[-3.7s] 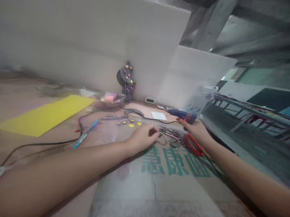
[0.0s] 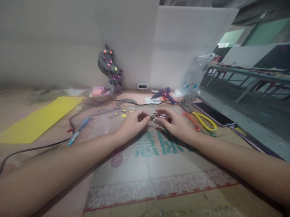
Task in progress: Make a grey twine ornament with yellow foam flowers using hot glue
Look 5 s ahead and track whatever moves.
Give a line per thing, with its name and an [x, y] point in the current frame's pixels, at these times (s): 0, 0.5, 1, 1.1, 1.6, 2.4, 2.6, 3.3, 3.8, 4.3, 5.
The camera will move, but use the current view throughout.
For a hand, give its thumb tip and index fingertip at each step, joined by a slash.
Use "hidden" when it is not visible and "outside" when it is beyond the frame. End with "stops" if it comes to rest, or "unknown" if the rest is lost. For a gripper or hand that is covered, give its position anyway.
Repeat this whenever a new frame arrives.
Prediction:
left hand: [149, 118]/[150, 120] [149, 117]/[149, 120] [150, 119]/[150, 121] [150, 120]/[151, 122] [150, 120]/[152, 121] [153, 122]/[154, 121] [152, 121]/[153, 121] [152, 123]/[155, 124] [155, 124]/[154, 125] [152, 121]/[153, 124] [152, 121]/[154, 123]
right hand: [157, 119]/[156, 112] [159, 120]/[154, 113] [158, 118]/[157, 119] [158, 118]/[158, 120] [155, 122]/[156, 119] [157, 121]/[155, 122] [156, 121]/[155, 120] [156, 120]/[156, 121] [155, 120]/[156, 121] [157, 119]/[153, 118] [153, 119]/[153, 119]

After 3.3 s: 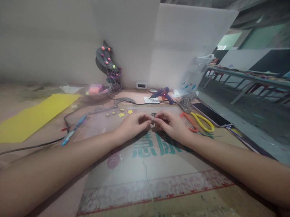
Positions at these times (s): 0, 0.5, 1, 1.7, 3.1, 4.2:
right hand: [155, 119]/[155, 121] [154, 119]/[154, 120] [156, 119]/[152, 117] [152, 118]/[151, 118] [152, 121]/[152, 123] [174, 99]/[169, 97]

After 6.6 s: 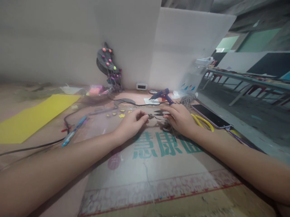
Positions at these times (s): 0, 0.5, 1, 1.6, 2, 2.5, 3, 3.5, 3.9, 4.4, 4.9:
pink thread snips: [161, 113] [163, 117] [164, 122] [165, 123] [165, 123] [162, 111] [159, 115] [158, 117] stops
left hand: [148, 116]/[148, 120] [150, 120]/[149, 123] [151, 122]/[150, 125] [152, 120]/[151, 123] [150, 118]/[149, 121] [149, 116]/[148, 119] [148, 117]/[148, 120] [149, 117]/[148, 121] [149, 119]/[149, 122] stops
right hand: [164, 114]/[160, 109] [176, 100]/[172, 99] [158, 123]/[155, 123] [157, 124]/[156, 124] [157, 122]/[156, 120] [164, 114]/[160, 108] [163, 116]/[159, 110] [162, 117]/[158, 112] [161, 118]/[157, 113] stops

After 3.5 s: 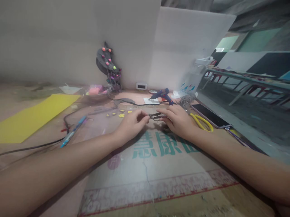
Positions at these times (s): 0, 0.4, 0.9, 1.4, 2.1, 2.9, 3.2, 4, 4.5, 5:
pink thread snips: [158, 116] [157, 117] [157, 117] [157, 117] [163, 109] [164, 121] [162, 124] [162, 129] [166, 123] [184, 101]
small loose bundle of grey twine: [165, 127] [165, 127] [165, 127] [165, 127] [165, 127] hidden hidden [154, 120] [162, 123] [172, 114]
yellow foam flower with twine coil: [150, 116] [151, 117] [151, 118] [151, 119] [150, 116] [143, 118] [140, 118] hidden hidden hidden
left hand: [149, 117]/[148, 121] [149, 118]/[149, 122] [149, 119]/[150, 123] [150, 120]/[150, 123] [149, 117]/[149, 120] [137, 109]/[137, 108] [146, 118]/[148, 114] [155, 127]/[154, 128] [154, 124]/[150, 127] [150, 122]/[148, 126]
right hand: [161, 117]/[157, 111] [160, 118]/[156, 112] [160, 118]/[157, 114] [161, 118]/[157, 114] [163, 113]/[160, 106] [163, 123]/[157, 122] [162, 123]/[157, 123] [158, 124]/[155, 125] [162, 121]/[159, 122] [175, 100]/[174, 104]

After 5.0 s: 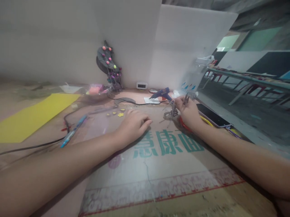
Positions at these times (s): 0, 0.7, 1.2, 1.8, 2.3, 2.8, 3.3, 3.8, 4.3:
pink thread snips: [185, 100] [168, 130] [178, 113] [165, 126] [162, 132] [170, 117] [176, 111] [177, 107] [177, 103]
small loose bundle of grey twine: [173, 113] [160, 125] [163, 121] [160, 123] [162, 121] [164, 119] [168, 116] [170, 113] [170, 112]
left hand: [151, 121]/[148, 125] [159, 129]/[157, 122] [153, 122]/[151, 126] [156, 125]/[155, 116] [154, 123]/[155, 123] [151, 124]/[149, 126] [149, 124]/[149, 128] [157, 130]/[153, 136] [158, 128]/[153, 129]
right hand: [176, 100]/[175, 104] [160, 121]/[158, 123] [167, 108]/[165, 111] [160, 121]/[158, 122] [159, 124]/[156, 125] [168, 115]/[164, 115] [175, 109]/[168, 106] [176, 109]/[170, 103] [171, 105]/[168, 102]

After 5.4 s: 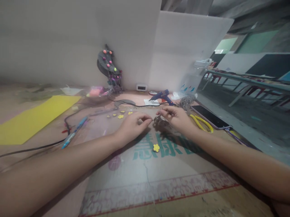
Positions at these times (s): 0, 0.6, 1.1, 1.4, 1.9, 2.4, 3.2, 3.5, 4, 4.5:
pink thread snips: [171, 115] [171, 108] [171, 111] [161, 121] [155, 127] stops
small loose bundle of grey twine: [161, 122] [167, 116] [165, 112] stops
yellow foam flower with twine coil: [156, 148] [157, 149] [156, 127] [154, 121] [152, 121] [155, 122] [154, 120] stops
left hand: [151, 120]/[150, 124] [163, 146]/[167, 138] [156, 128]/[157, 128] [153, 121]/[152, 122] [151, 122]/[150, 123] [154, 126]/[154, 123] [155, 123]/[152, 124] [152, 120]/[151, 124] stops
right hand: [161, 109]/[159, 114] [168, 110]/[164, 99] [167, 115]/[160, 105] [162, 127]/[155, 118] [158, 117]/[157, 127] [156, 122]/[160, 130] [156, 122]/[156, 125] [158, 119]/[157, 124] [155, 123]/[156, 124] [157, 118]/[158, 125]

